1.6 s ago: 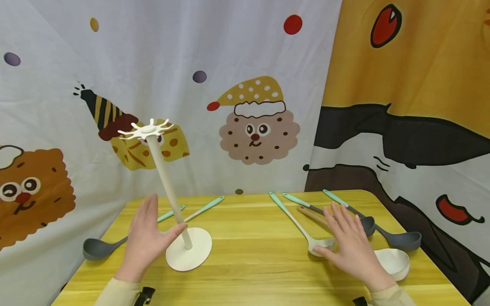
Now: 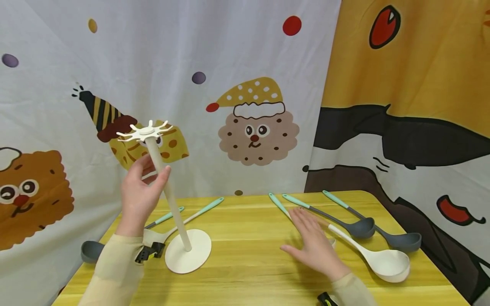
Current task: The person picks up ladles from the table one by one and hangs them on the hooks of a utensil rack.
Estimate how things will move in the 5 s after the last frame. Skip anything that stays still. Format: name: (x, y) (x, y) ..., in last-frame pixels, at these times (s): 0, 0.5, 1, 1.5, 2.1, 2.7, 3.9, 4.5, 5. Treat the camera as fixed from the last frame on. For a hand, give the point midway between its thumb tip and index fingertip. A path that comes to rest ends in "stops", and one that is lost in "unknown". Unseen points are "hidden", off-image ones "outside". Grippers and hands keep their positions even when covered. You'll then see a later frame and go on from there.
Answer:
white utensil rack: (169, 193) (169, 193) (170, 193) (174, 193) (202, 188) (229, 181) (252, 181) stops
left hand: (161, 161) (160, 160) (160, 159) (165, 159) (194, 151) (227, 144) (253, 143) stops
right hand: (287, 229) (279, 227) (274, 225) (272, 219) (273, 207) (277, 201) (283, 215) stops

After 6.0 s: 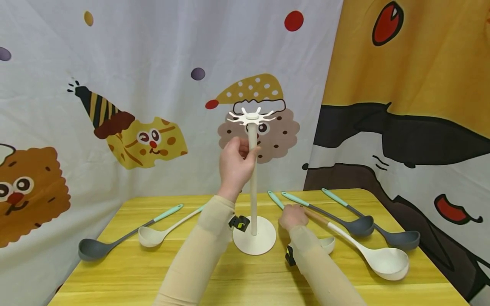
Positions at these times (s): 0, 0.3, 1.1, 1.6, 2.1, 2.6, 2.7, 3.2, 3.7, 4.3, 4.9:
white ladle with mint handle: (283, 207) (283, 207) (283, 208) (283, 210) (283, 210) (282, 205) (282, 204) (282, 201) (283, 197) (284, 194) (284, 178)
right hand: (287, 216) (287, 216) (291, 214) (292, 214) (288, 214) (285, 209) (285, 208) (283, 202) (283, 197) (284, 192) (284, 177)

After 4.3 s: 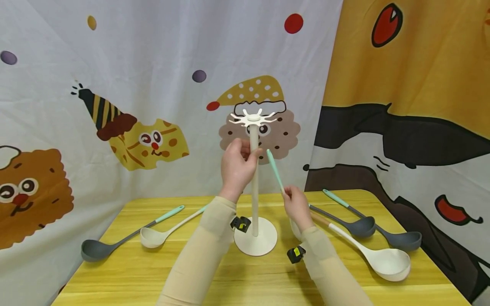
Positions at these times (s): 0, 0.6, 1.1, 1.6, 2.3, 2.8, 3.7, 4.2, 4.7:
white ladle with mint handle: (285, 195) (285, 179) (283, 168) (281, 163) (275, 164) (271, 167) (265, 167) stops
right hand: (285, 193) (285, 178) (284, 168) (281, 163) (275, 165) (271, 168) (269, 171) (273, 183) (279, 193)

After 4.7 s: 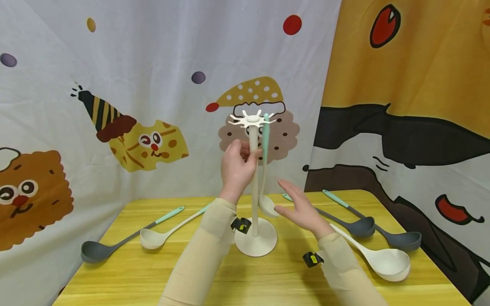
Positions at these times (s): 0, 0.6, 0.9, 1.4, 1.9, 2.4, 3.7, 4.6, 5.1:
white ladle with wooden handle: (350, 239) (350, 239) (350, 239) (350, 239) (350, 239) (350, 239) (325, 225) (326, 226) (324, 221)
right hand: (278, 194) (284, 208) (290, 212) (300, 216) (308, 217) (314, 216) (327, 225) (328, 228) (322, 221)

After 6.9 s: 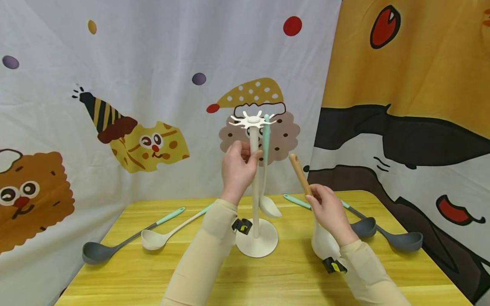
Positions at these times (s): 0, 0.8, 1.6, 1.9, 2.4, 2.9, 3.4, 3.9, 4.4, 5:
white ladle with wooden handle: (313, 205) (307, 190) (300, 182) (299, 180) (294, 177) (290, 176) (286, 176) (279, 180) (276, 181) (273, 178)
right hand: (309, 194) (304, 181) (298, 173) (296, 171) (292, 168) (288, 166) (284, 166) (276, 170) (274, 170) (271, 169)

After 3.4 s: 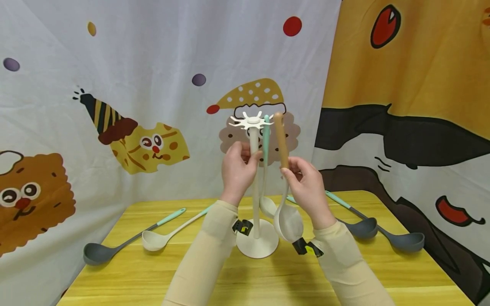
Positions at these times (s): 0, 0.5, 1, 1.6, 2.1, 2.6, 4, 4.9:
white ladle with wooden handle: (286, 177) (279, 181) (276, 181) stops
right hand: (284, 167) (277, 170) (274, 171) (271, 169) (271, 172) (273, 176) (285, 199) unknown

